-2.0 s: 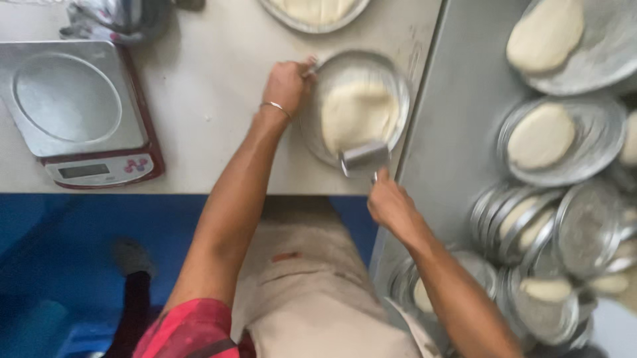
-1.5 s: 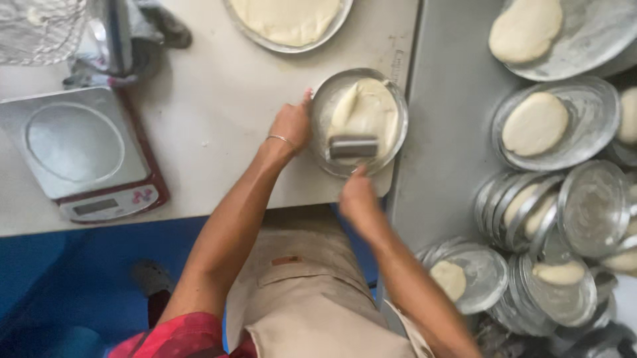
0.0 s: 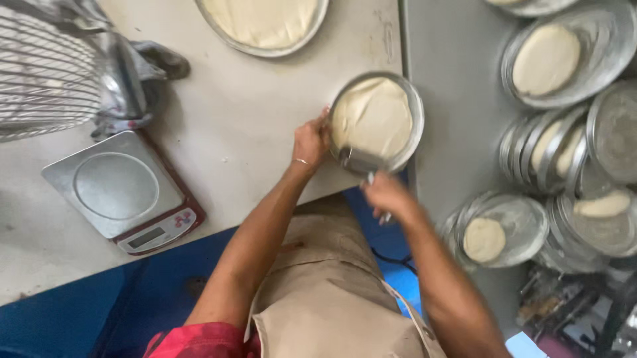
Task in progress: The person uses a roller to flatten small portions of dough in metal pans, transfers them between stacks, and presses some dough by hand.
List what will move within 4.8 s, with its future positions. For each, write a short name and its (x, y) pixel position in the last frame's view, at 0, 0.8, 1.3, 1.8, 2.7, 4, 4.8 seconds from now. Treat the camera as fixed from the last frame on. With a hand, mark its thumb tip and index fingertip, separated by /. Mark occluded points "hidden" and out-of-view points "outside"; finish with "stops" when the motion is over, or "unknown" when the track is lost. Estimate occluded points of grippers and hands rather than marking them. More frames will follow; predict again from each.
small metal dough roller: (364, 165) (409, 170) (422, 184) (429, 218) (424, 199) (398, 194) (338, 129)
round metal pan: (376, 123) (361, 120) outside (216, 23) stops
pale dough portion: (373, 121) (359, 120) outside (217, 23) stops
round metal pan: (532, 5) (532, 5) (532, 5) outside (365, 101) (318, 106) (322, 116)
pale dough portion: (506, 2) (506, 2) (506, 2) outside (354, 126) (325, 98) (311, 122)
left hand: (325, 130)/(327, 110) (314, 105)/(320, 80) (293, 38)/(281, 27) outside (307, 99)/(296, 77) (353, 108)/(333, 73) (261, 125)/(263, 108)
right hand: (371, 184)/(373, 183) (415, 195)/(424, 188) (422, 210)/(429, 205) (424, 244)/(431, 239) (417, 224)/(419, 225) (389, 223)/(394, 220) (332, 159)/(345, 152)

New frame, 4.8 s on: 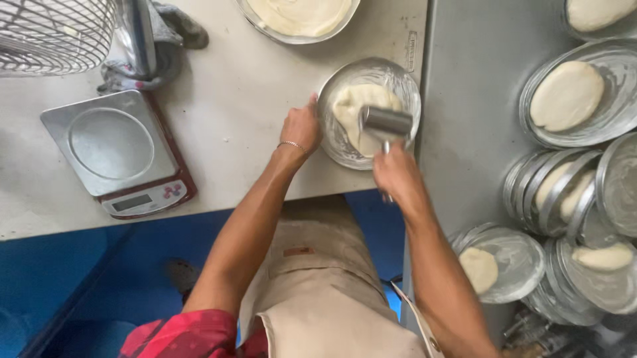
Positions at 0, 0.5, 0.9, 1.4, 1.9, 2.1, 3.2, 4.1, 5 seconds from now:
small metal dough roller: (386, 127) (358, 171) (355, 183) (358, 148) (355, 162) (358, 168) (364, 185) (411, 199) outside
round metal pan: (368, 113) (369, 129) (365, 131) (367, 131) (367, 134) (375, 138) (384, 146) outside hidden
pale dough portion: (365, 115) (367, 134) (364, 139) (373, 134) (374, 135) (380, 136) (382, 143) outside hidden
round metal pan: (501, 265) (501, 265) (501, 265) (501, 265) (501, 265) (501, 265) (501, 265) (501, 265) (468, 253)
pale dough portion: (477, 270) (477, 270) (477, 270) (477, 270) (477, 270) (477, 270) (477, 270) (477, 270) (439, 257)
left hand: (310, 113)/(313, 97) (330, 89)/(334, 90) (329, 92)/(334, 89) (320, 111)/(316, 104) (328, 112)/(330, 99) (329, 118)/(330, 99) (336, 126)/(343, 115) (270, 4)/outside (467, 218)/(472, 204)
right hand: (377, 155)/(389, 151) (349, 192)/(361, 187) (359, 208)/(371, 204) (339, 175)/(360, 158) (358, 189)/(370, 189) (342, 185)/(357, 185) (355, 204)/(359, 203) (407, 226)/(420, 220) (468, 357)/outside

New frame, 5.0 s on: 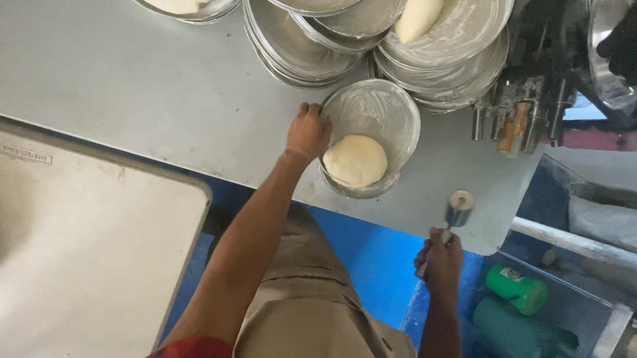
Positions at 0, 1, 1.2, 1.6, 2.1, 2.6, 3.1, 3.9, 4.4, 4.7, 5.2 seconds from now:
small metal dough roller: (457, 214) (336, 160) (319, 169) (320, 167) (323, 163) (290, 169) (229, 209) (188, 201) (166, 208) (140, 194) (183, 207)
round metal pan: (370, 134) (122, 207) (122, 207) (122, 207) (122, 207) (122, 207) (122, 207) (105, 204) (114, 192) (98, 190) (111, 203)
pale dough portion: (355, 161) (160, 196) (158, 191) (125, 212) (131, 219) (114, 208) (100, 223) (109, 207) (95, 209) (70, 207) (105, 201)
left hand: (326, 119)/(319, 102) (141, 210)/(108, 217) (156, 190)/(139, 197) (107, 210)/(60, 213) (134, 198)/(97, 176) (158, 181)/(124, 160) (58, 221)/(20, 216) (52, 207)/(32, 185) (89, 217)/(96, 208) (120, 233)/(89, 223) (96, 228)/(66, 216)
right hand: (434, 228)/(434, 235) (330, 187)/(335, 187) (316, 197)/(322, 197) (318, 195)/(324, 193) (324, 193)/(329, 192) (297, 202)/(305, 200) (242, 237)/(256, 222) (214, 209)/(223, 205) (192, 238)/(194, 227) (171, 228)/(168, 213) (209, 222)/(207, 204)

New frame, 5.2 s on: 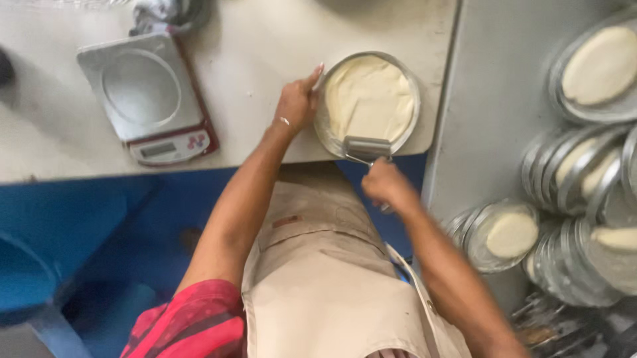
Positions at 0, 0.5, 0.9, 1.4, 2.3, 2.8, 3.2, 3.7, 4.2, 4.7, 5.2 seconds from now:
small metal dough roller: (367, 152) (375, 141) (360, 150) (374, 233) (371, 275) (360, 303) (359, 287) (375, 246) (368, 245) (383, 242) (326, 144)
round metal pan: (366, 106) (373, 134) (373, 140) outside outside stops
pale dough portion: (369, 102) (378, 132) (375, 138) outside outside stops
round metal pan: (503, 237) (503, 237) (503, 237) (503, 237) (503, 237) (481, 209) (468, 185) (293, 104) (293, 104) (293, 104) (300, 98)
pale dough portion: (512, 235) (512, 235) (512, 235) (512, 235) (512, 235) (499, 208) (488, 178) (287, 92) (317, 114) (290, 99) (295, 99)
left hand: (315, 100)/(316, 75) (333, 103)/(335, 98) (328, 117)/(340, 102) (320, 6)/outside outside (462, 179)/(470, 164) (421, 168)/(428, 139) (267, 89)/(248, 70) (316, 102)/(295, 87) (327, 113)/(317, 72) (287, 52)/(285, 27)
right hand: (373, 180)/(378, 167) (358, 180)/(355, 186) (355, 180)/(364, 175) (350, 251)/(359, 253) (351, 283)/(360, 284) (337, 300)/(347, 297) (339, 287)/(345, 286) (356, 251)/(365, 247) (348, 248)/(353, 248) (368, 256)/(368, 261) (323, 168)/(335, 169)

